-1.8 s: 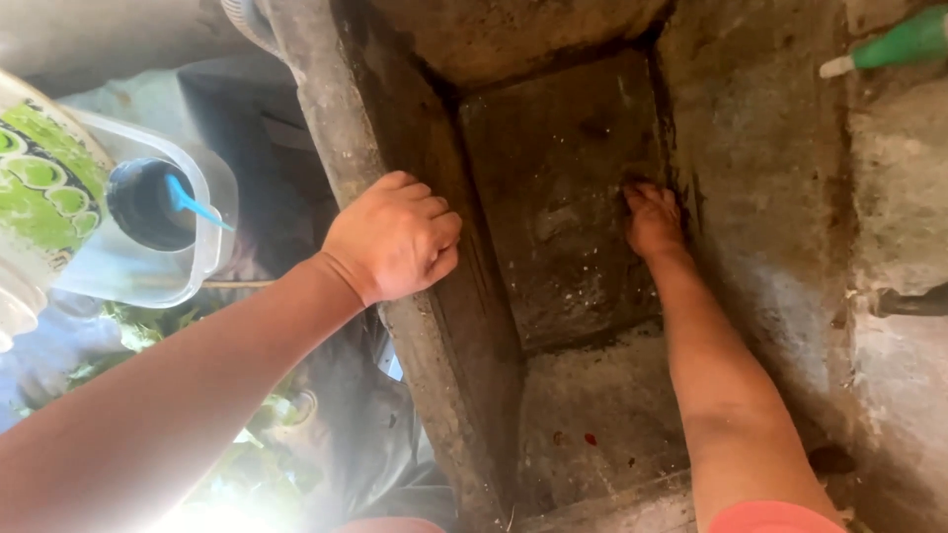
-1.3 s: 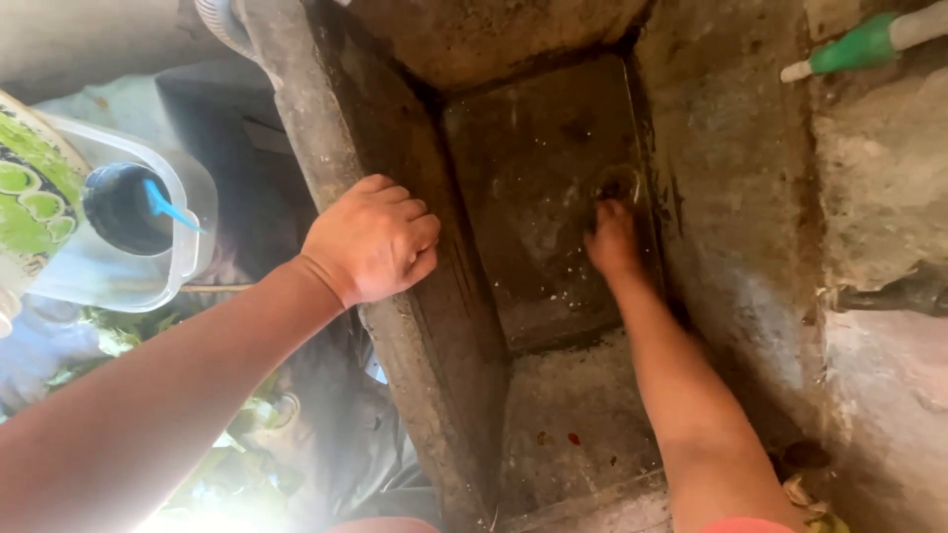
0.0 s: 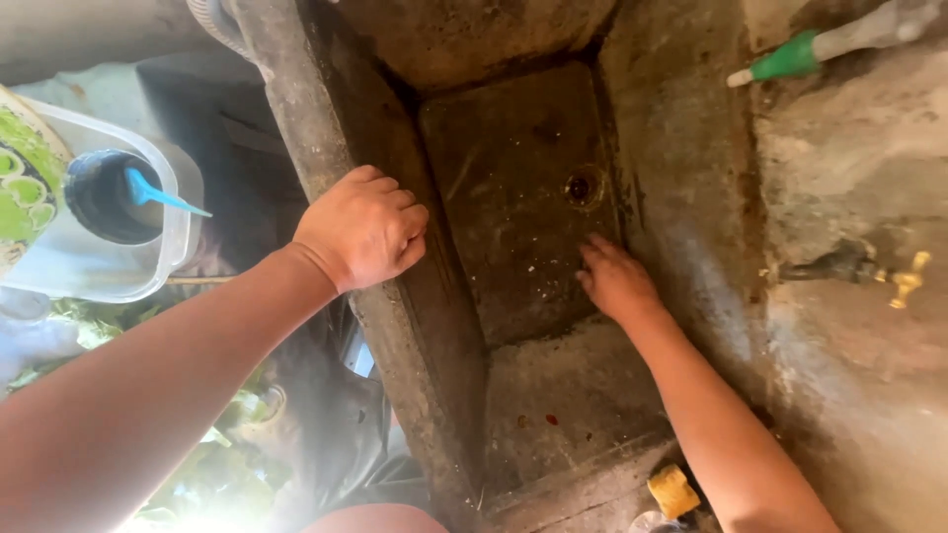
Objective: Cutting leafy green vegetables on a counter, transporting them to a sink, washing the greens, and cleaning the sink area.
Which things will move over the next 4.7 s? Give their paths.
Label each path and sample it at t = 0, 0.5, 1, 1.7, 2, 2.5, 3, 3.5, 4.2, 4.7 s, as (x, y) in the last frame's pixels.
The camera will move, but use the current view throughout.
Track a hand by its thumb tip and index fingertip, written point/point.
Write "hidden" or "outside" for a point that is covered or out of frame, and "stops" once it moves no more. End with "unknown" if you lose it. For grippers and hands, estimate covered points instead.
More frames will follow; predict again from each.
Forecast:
brass tap handle: (910, 278) (900, 253) (891, 255) (895, 268) (897, 274) (901, 287) stops
right hand: (579, 279)/(580, 251) (857, 272)/(920, 251) (925, 280)/(919, 246) (872, 314)/(855, 233) (892, 285)/(871, 273) (689, 486)/(694, 469) (654, 438)/(654, 420) (606, 284)/(609, 268) (600, 274)/(602, 265) (597, 272)/(602, 267)

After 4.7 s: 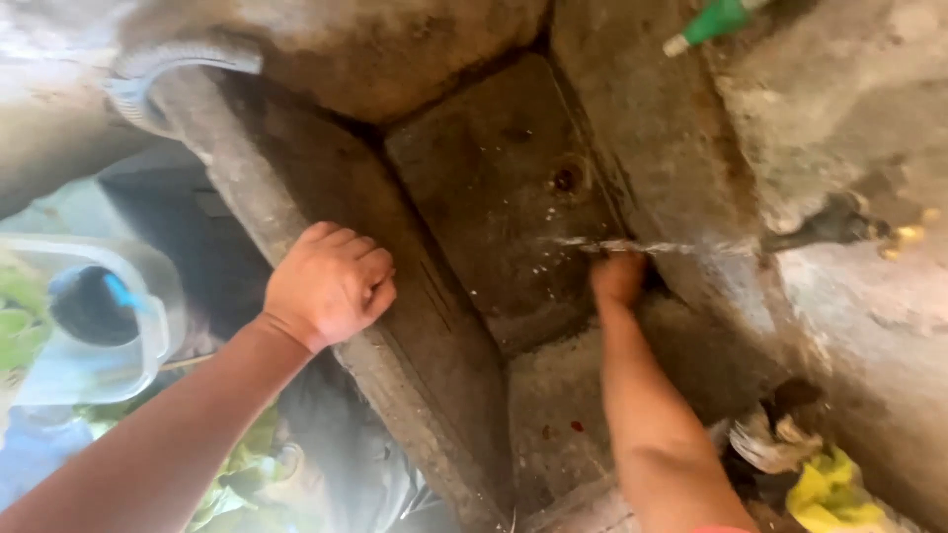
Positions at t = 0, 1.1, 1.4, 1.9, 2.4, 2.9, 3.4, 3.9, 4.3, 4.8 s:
yellow sponge: (725, 510) (725, 510) (725, 510) (627, 410) (528, 308) (427, 204) hidden hidden hidden hidden
right hand: (608, 258)/(612, 252) (501, 259)/(503, 219) (533, 251)/(530, 219) (569, 293)/(588, 266) (540, 273)/(540, 269) (444, 190)/(439, 185) (431, 145)/(429, 139) (461, 171)/(466, 168) (534, 120)/(535, 86) (512, 244)/(501, 233)

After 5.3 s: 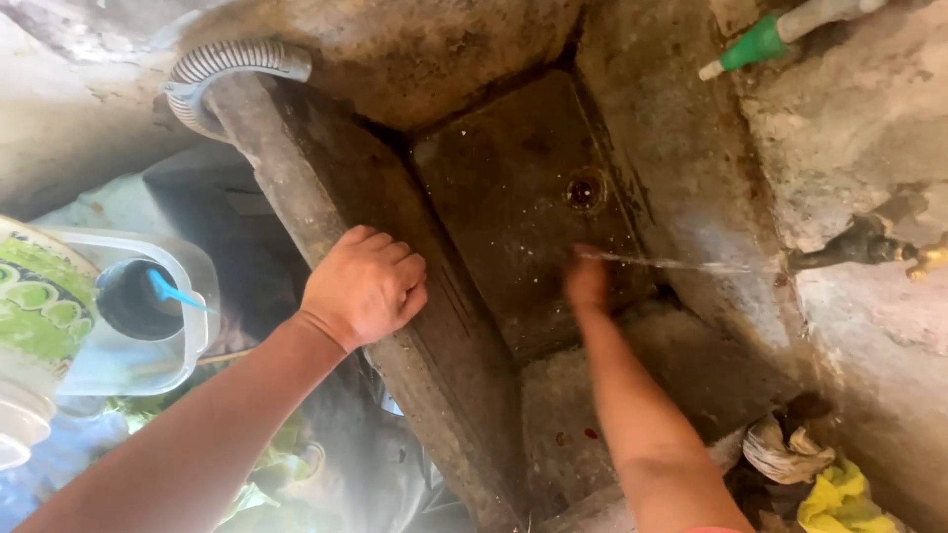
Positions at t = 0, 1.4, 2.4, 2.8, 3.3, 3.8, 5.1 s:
yellow sponge: hidden hidden (869, 300) (839, 343) hidden hidden (715, 504)
brass tap handle: (929, 259) (916, 242) hidden hidden (902, 233) stops
right hand: (571, 256)/(571, 251) outside/(939, 235) (918, 242)/(896, 226) (902, 293)/(890, 266) (568, 334)/(574, 324) (587, 306)/(585, 317) (719, 531)/(731, 528)

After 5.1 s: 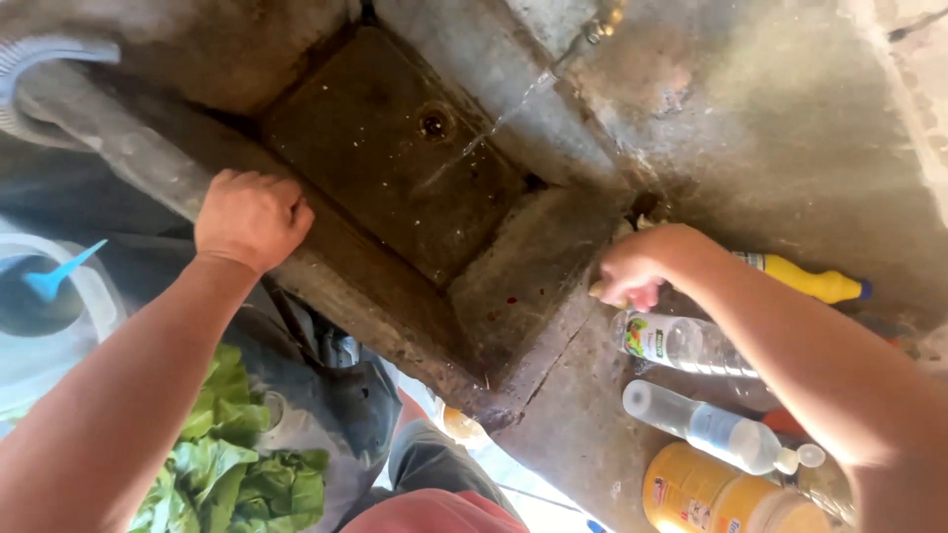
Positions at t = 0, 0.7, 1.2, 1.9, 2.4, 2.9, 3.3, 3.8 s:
right hand: (608, 304)/(619, 303) (404, 243)/(385, 214) (385, 202)/(377, 173) (283, 154)/(268, 118) (338, 136)/(357, 105) (408, 154)/(432, 128) (467, 166)/(489, 166) (358, 216)/(346, 182)

